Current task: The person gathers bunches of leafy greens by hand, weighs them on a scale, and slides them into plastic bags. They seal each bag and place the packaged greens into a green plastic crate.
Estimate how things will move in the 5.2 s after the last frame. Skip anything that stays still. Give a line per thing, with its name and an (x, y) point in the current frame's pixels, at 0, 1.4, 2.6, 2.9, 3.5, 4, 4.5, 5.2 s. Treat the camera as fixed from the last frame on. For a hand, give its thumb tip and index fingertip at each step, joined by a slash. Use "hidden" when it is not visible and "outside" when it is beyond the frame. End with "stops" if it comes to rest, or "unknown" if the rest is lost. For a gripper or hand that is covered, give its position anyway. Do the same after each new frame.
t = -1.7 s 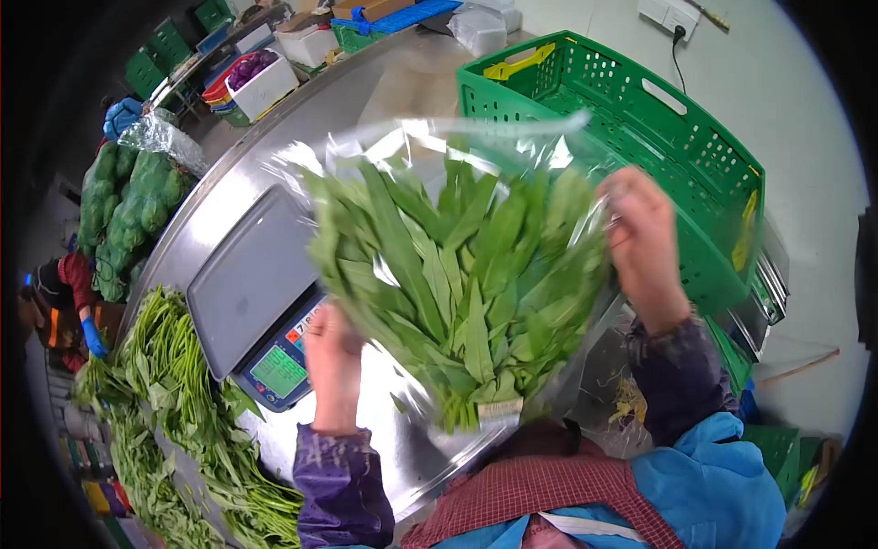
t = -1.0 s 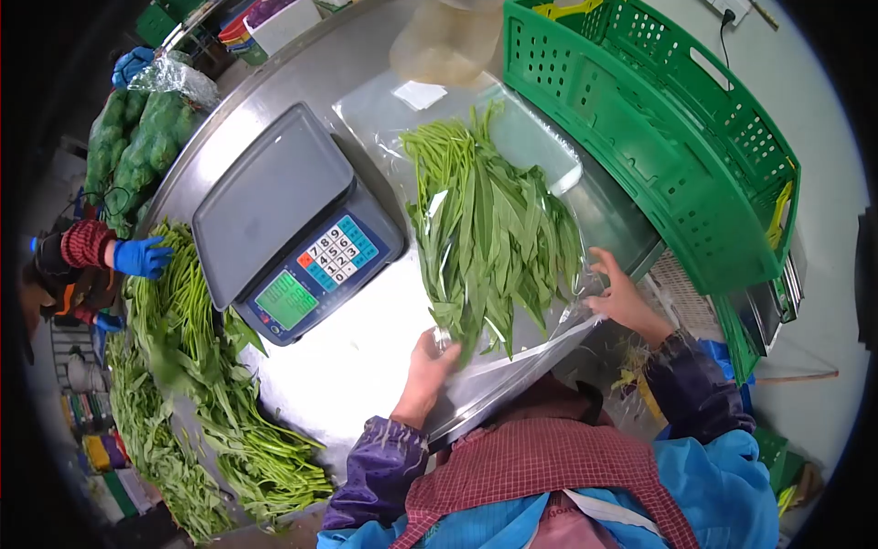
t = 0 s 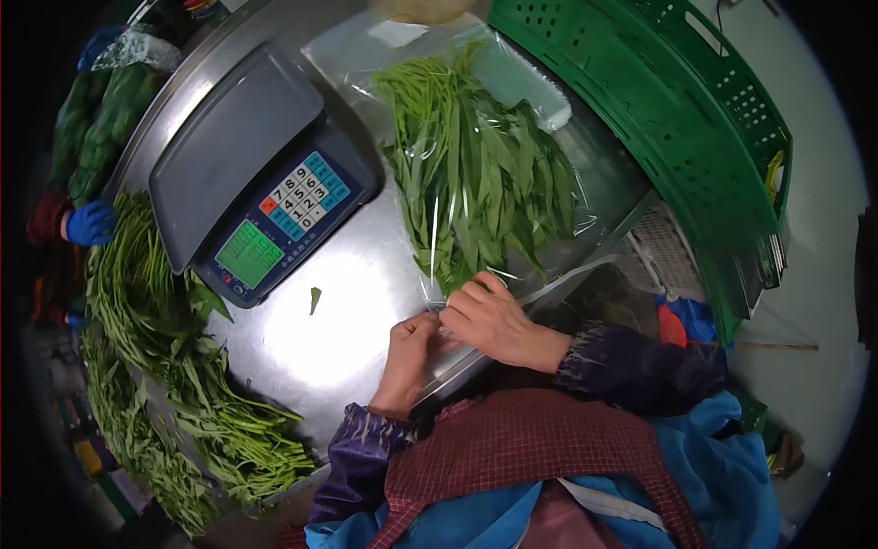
clear labeled bag of leafy greens: (473, 172) (475, 179) (444, 214) (455, 208) outside outside hidden hidden
left hand: (435, 315)/(448, 322) (405, 265)/(404, 277) (406, 266)/(379, 257) (453, 285)/(430, 256) (458, 206)/(450, 194) (453, 229)/(449, 225) (414, 321)/(408, 311) (284, 484)/(274, 480)
right hand: (455, 332)/(458, 322) (570, 208)/(575, 210) (527, 205)/(532, 204) (513, 208)/(514, 214) (683, 2)/(676, 3) outside (460, 15)/(458, 11) (293, 280)/(288, 273)

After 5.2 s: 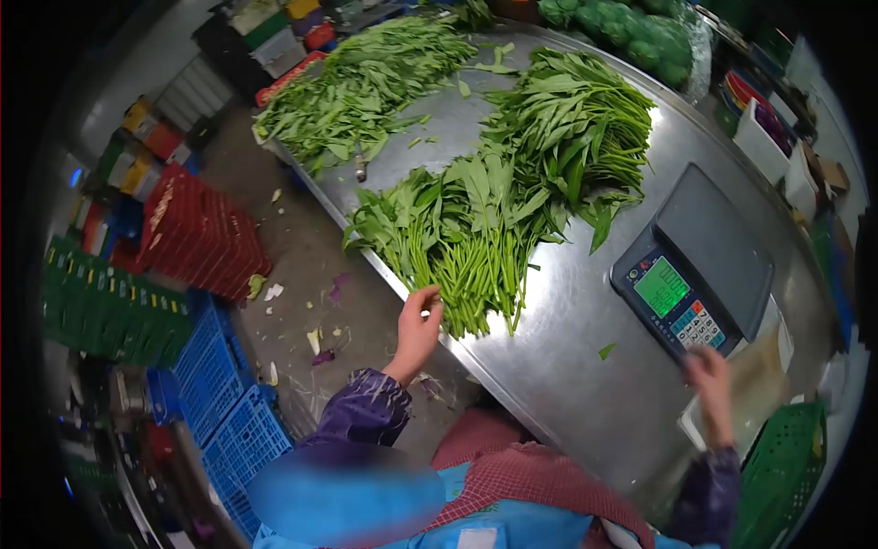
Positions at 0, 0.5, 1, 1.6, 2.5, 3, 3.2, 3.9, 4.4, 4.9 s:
large bunch of leafy greens: (487, 226) (479, 219) (478, 218) (493, 210) (501, 195) (555, 172) (621, 189) (580, 313) (581, 332) (580, 327)
left hand: (438, 305)/(436, 290) (483, 308)/(474, 280) (465, 302)/(469, 281) (469, 285)/(470, 268) (487, 273)/(496, 257) (484, 286)/(490, 266) (485, 280)/(527, 297) (572, 379)/(572, 364) (535, 375)/(542, 378) (556, 382)/(562, 386)
right hand: (690, 361)/(687, 351) (476, 268)/(504, 257) (469, 267)/(486, 254) (509, 258)/(516, 241) (519, 247)/(521, 231) (598, 269)/(608, 222) (625, 335)/(628, 288) (559, 376)/(576, 360) (592, 397)/(572, 394) (574, 384)/(573, 376)

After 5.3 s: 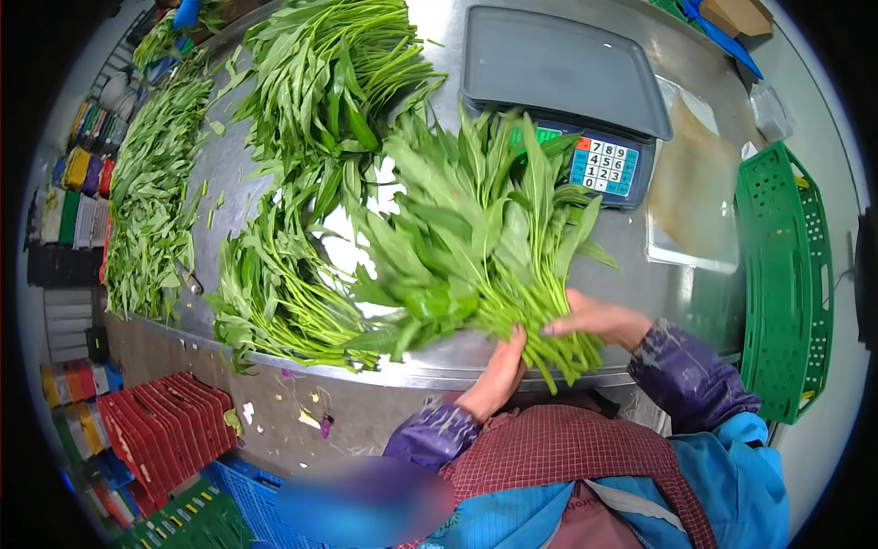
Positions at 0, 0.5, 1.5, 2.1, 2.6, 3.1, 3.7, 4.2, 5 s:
large bunch of leafy greens: (487, 247) (508, 283) (493, 289) (501, 283) (522, 260) (565, 25) (564, 54) stops
small handful of leafy stems: hidden hidden hidden hidden hidden hidden (530, 22) (512, 21) (383, 181)
left hand: (517, 322)/(538, 320) (500, 378)/(505, 363) (151, 233)/(119, 223) (520, 375)/(531, 379) (526, 336)/(534, 330) (614, 103)/(610, 98) (515, 49)/(503, 68) (514, 58)/(510, 54) (388, 193)/(390, 193)
right hand: (544, 327)/(526, 298) (539, 384)/(527, 345) (538, 384)/(529, 346) (540, 390)/(530, 346) (552, 347)/(538, 339) (629, 100)/(620, 97) (639, 77)/(639, 99) (565, 87)/(557, 75) (673, 161)/(684, 138)

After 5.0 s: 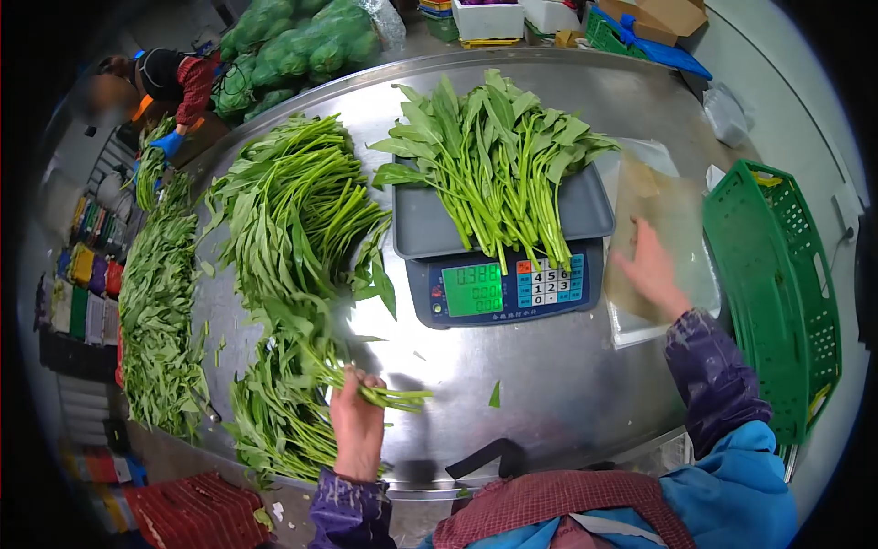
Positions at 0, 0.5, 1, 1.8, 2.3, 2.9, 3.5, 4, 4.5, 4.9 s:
large bunch of leafy greens: (497, 165) (497, 165) (497, 165) (497, 165) (497, 165) (493, 148) (530, 392) (539, 381) (545, 332) (712, 193)
translucent tan wrapping sheet: (661, 236) (661, 236) (661, 236) (657, 234) (661, 312) (690, 342) stops
small handful of leafy stems: (336, 368) (386, 362) (379, 356) (350, 404) (368, 409) hidden hidden hidden hidden hidden
single leafy stem: hidden (531, 171) (365, 273) (343, 393) hidden hidden hidden hidden hidden hidden
left hand: (347, 366)/(350, 364) (411, 369)/(403, 353) (414, 364)/(397, 344) (356, 427)/(333, 414) (381, 273)/(352, 245) (487, 159)/(493, 165) (508, 405)/(508, 386) (527, 434)/(530, 416) (542, 422)/(542, 401) (713, 304)/(714, 286)
right hand: (620, 249)/(629, 219) (532, 186)/(549, 185) (469, 357)/(477, 345) (631, 241)/(627, 234) (636, 294)/(637, 282) (492, 161)/(497, 165) (530, 433)/(529, 405) (549, 448)/(545, 420) (565, 430)/(568, 401) (700, 314)/(699, 279)

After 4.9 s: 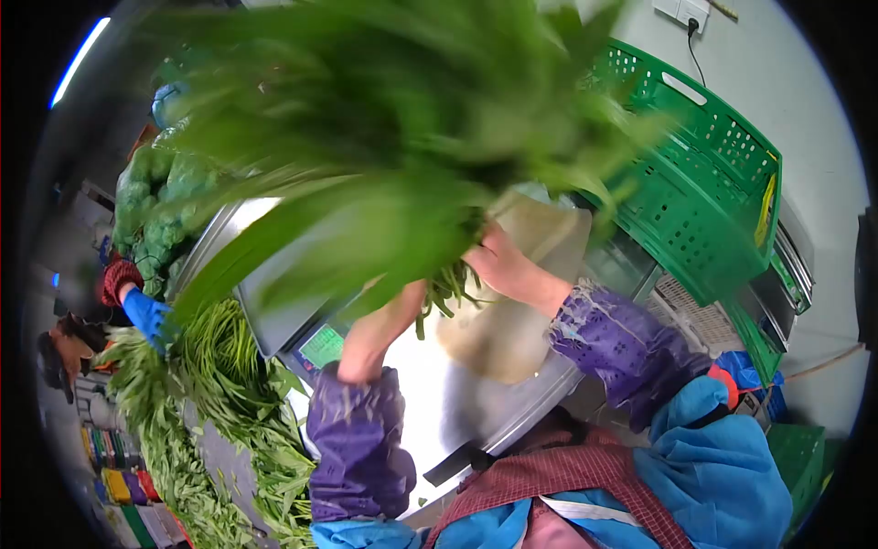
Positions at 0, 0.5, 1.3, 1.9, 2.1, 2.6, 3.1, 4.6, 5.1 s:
large bunch of leafy greens: (418, 151) (519, 265) (529, 295) (554, 384) (562, 383) (557, 387) (560, 422) (625, 326) (586, 339)
translucent tan wrapping sheet: (510, 302) (534, 340) (533, 388) (456, 430) (453, 427) (452, 427) (518, 457) (614, 345) (583, 341)
clear plastic bag with label: (449, 187) (449, 187) (449, 187) (449, 187) (449, 187) (449, 187) (449, 187) (468, 203) (467, 205)
left hand: (433, 261)/(434, 240) (489, 312)/(474, 284) (453, 290)/(460, 265) (489, 397)/(516, 365) (486, 398)/(517, 367) (486, 399)/(516, 370) (522, 401)/(553, 378) (502, 259)/(501, 247) (485, 246)/(482, 245)
right hand: (453, 268)/(444, 236) (541, 331)/(538, 324) (559, 389)/(569, 382) (590, 436)/(587, 428) (637, 374)/(634, 364) (628, 376)/(632, 373) (522, 356)/(514, 346) (639, 369)/(637, 313) (613, 354)/(594, 312)

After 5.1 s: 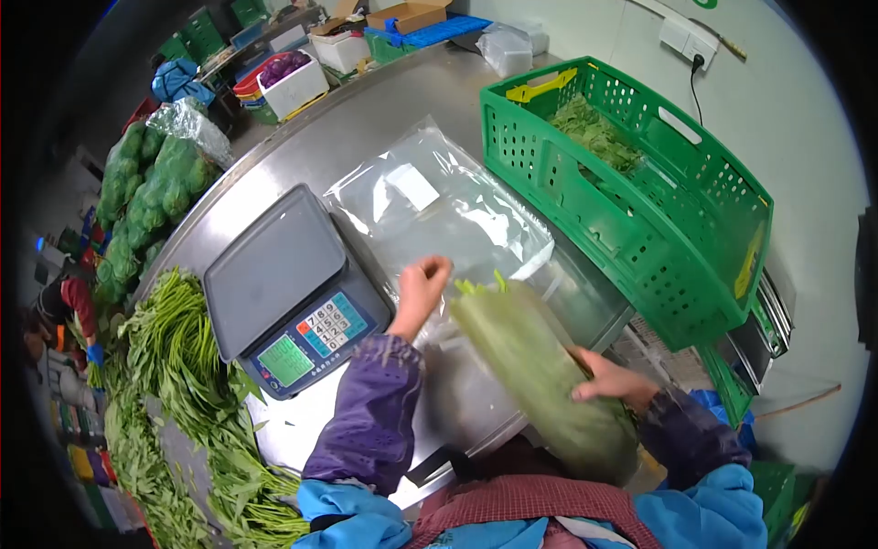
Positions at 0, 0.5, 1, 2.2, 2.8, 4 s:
large bunch of leafy greens: (546, 377) (509, 384) (464, 409) (322, 444) (404, 381) (410, 355)
translucent tan wrapping sheet: (542, 380) (503, 383) (454, 367) (353, 499) (417, 404) (374, 186)
clear plastic bag with label: (439, 226) (488, 296) (457, 335) (382, 410) (435, 374) (417, 287)
left hand: (450, 273)/(448, 271) (453, 382)/(446, 357) (420, 431)/(394, 405) (222, 398)/(235, 383) (399, 386)/(406, 359) (212, 238)/(231, 237)
right hand: (571, 398)/(557, 351) (499, 371)/(513, 338) (549, 422)/(550, 402) (514, 368)/(548, 370) (414, 363)/(380, 330) (541, 137)/(539, 159)

